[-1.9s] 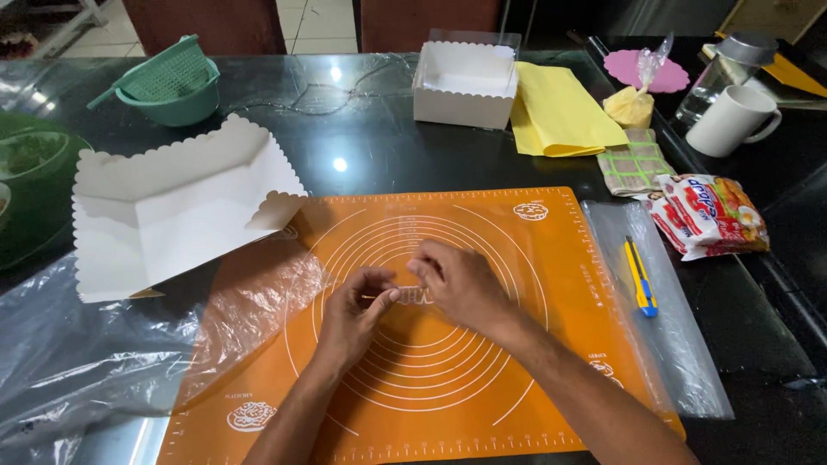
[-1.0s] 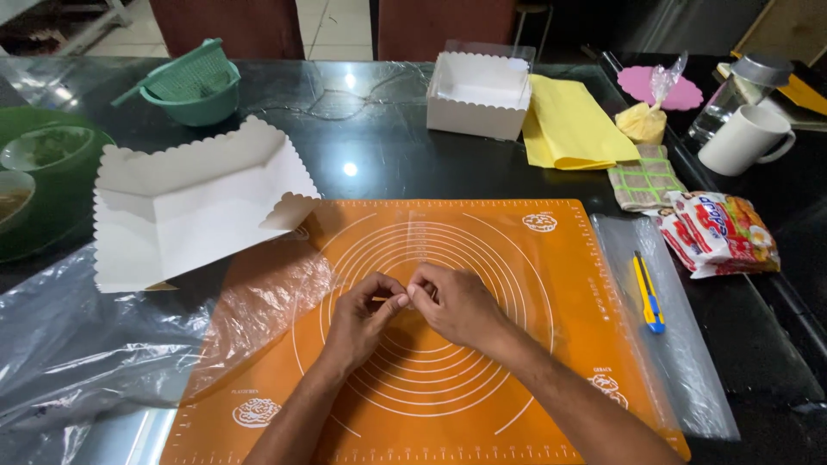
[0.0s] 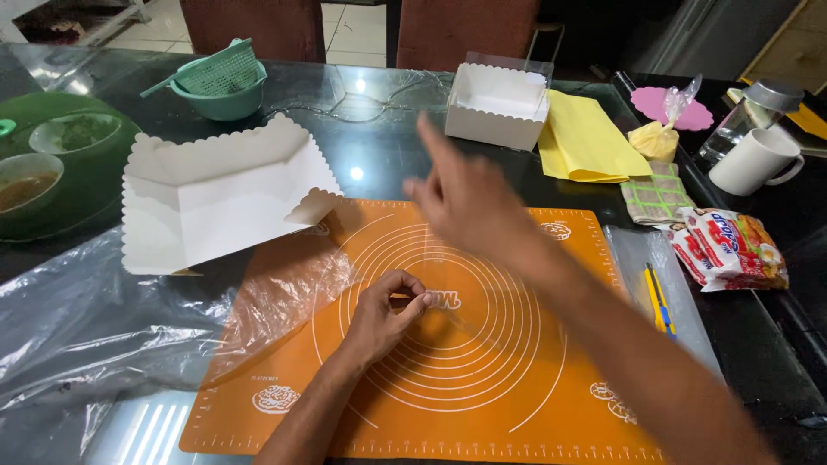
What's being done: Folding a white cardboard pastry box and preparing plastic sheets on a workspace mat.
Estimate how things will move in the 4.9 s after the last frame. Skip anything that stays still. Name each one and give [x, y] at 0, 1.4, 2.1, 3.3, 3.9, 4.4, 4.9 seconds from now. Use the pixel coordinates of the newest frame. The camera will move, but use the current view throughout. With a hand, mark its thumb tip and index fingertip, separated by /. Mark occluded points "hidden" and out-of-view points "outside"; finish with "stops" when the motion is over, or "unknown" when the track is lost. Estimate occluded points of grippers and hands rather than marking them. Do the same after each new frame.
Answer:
clear plastic lid sheet: [465, 291] [483, 296] [492, 291] [482, 303] [477, 302] stops
left hand: [428, 297]/[422, 296] [469, 321]/[470, 309] [464, 320]/[468, 312] [444, 378]/[448, 361] [446, 363]/[448, 358] [447, 358]/[442, 356] [447, 351]/[440, 349]
right hand: [412, 188]/[429, 117] [511, 327]/[520, 320] [537, 334]/[544, 329] [532, 379]/[535, 374] [554, 361]/[554, 363] [554, 354]/[553, 359] [523, 396]/[510, 346]

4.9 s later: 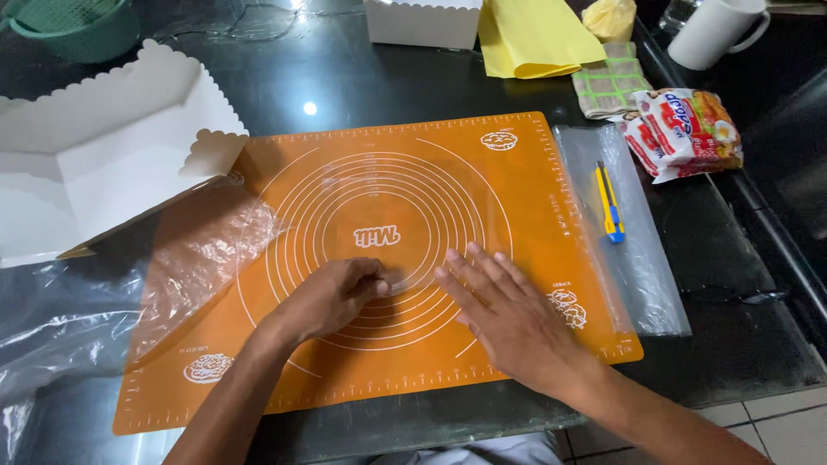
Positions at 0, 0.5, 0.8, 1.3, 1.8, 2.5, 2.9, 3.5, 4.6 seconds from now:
left hand: [386, 285]/[382, 285] [387, 312]/[395, 273] [420, 338]/[399, 274] [419, 341]/[398, 277] [421, 344]/[406, 282] stops
right hand: [463, 318]/[444, 272] [456, 324]/[438, 267] [453, 332]/[439, 273] [451, 338]/[438, 276] [447, 348]/[443, 279] [451, 344]/[453, 281] [444, 346]/[454, 281] [447, 348]/[450, 283] [435, 347]/[432, 284]

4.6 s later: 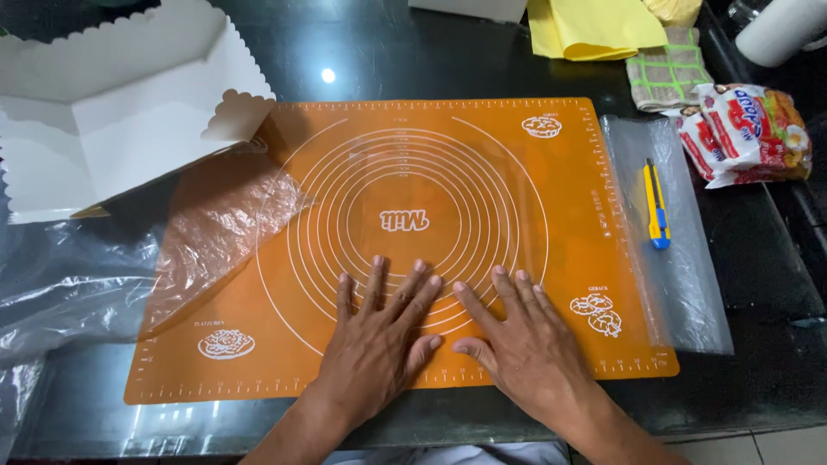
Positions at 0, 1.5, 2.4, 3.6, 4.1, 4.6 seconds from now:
left hand: [437, 342]/[435, 278] [428, 335]/[429, 285] [374, 337]/[402, 283] [399, 332]/[400, 289] [421, 334]/[414, 288] [431, 337]/[434, 290]
right hand: [457, 348]/[459, 281] [449, 338]/[457, 282] [468, 331]/[471, 286] [488, 333]/[480, 290] [471, 335]/[469, 284] [456, 339]/[455, 287]

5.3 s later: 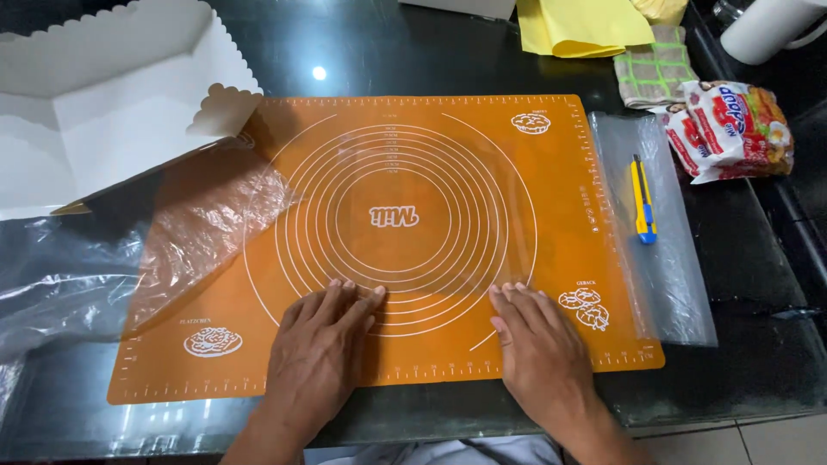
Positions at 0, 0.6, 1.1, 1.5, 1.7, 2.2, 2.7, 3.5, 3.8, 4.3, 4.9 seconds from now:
clear plastic lid sheet: [429, 214] [432, 212] [430, 223] [428, 238] [427, 239] [422, 230] [425, 233] [429, 224] [427, 234] stops
left hand: [368, 326]/[378, 285] [367, 289]/[364, 273] [387, 291]/[378, 279] [374, 248]/[365, 230] [359, 203]/[341, 164] [362, 176]/[362, 157] [385, 158]/[388, 157] [404, 210]/[391, 149] [414, 197]/[386, 153] [418, 209]/[393, 156] [412, 219]/[395, 164]
right hand: [499, 322]/[497, 289] [489, 273]/[495, 268] [489, 283]/[496, 272] [471, 238]/[471, 216] [455, 194]/[456, 148] [445, 169]/[459, 161] [451, 157]/[452, 156] [442, 207]/[453, 159] [443, 209]/[448, 161] [443, 208]/[447, 162] [445, 209]/[449, 168]

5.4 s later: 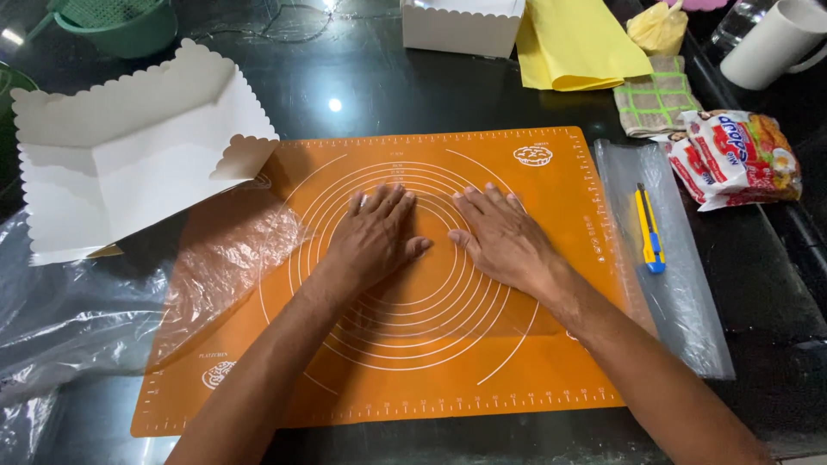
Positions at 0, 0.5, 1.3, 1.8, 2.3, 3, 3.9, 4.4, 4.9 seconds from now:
left hand: [428, 243]/[408, 191] [433, 240]/[413, 187] [433, 234]/[416, 185] [432, 233]/[426, 189] [433, 236]/[427, 187] [425, 239]/[403, 181] [426, 243]/[407, 188] [426, 244]/[409, 187] [379, 210]/[378, 177]
right hand: [453, 234]/[460, 196] [443, 228]/[441, 191] [442, 220]/[445, 188] [444, 221]/[450, 194] [451, 221]/[456, 189] [459, 219]/[476, 179] [668, 173]/[703, 135] [685, 189]/[748, 133] [580, 200]/[592, 158]

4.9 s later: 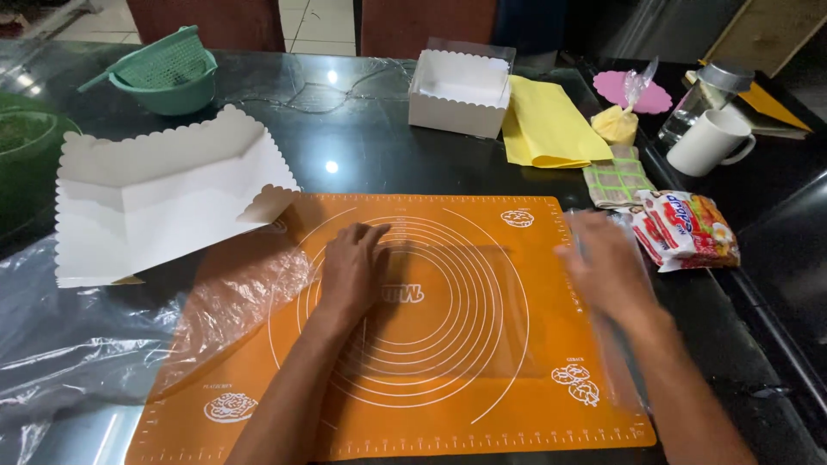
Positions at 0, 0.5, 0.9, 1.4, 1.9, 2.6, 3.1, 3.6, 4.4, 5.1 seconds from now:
clear plastic lid sheet: [426, 307] [428, 305] [423, 306] [422, 308] [427, 307] [426, 304] [423, 304] [424, 306] [413, 226] [404, 236]
red and white instant noodle packet: [691, 227] [691, 227] [691, 227] [687, 216] [704, 209] [797, 237] stops
red and white instant noodle packet: [653, 239] [653, 239] [653, 239] [653, 239] [653, 239] [661, 223] [686, 216] [688, 232] [707, 234] [707, 234]
left hand: [386, 253]/[386, 224] [369, 251]/[370, 241] [362, 246]/[357, 237] [364, 249]/[362, 241] [361, 247]/[360, 241] [357, 248]/[357, 240] [357, 247]/[357, 239] [353, 239]/[354, 231] [329, 214]/[333, 203] [369, 196]/[364, 193]
right hand: [560, 251]/[569, 216] [473, 252]/[471, 237] [487, 270]/[483, 237] [653, 232]/[693, 184] [670, 219]/[710, 186] [648, 225]/[666, 199] [702, 193]/[692, 206] [661, 188]/[669, 169] [489, 181]/[476, 187] [419, 227]/[429, 198]

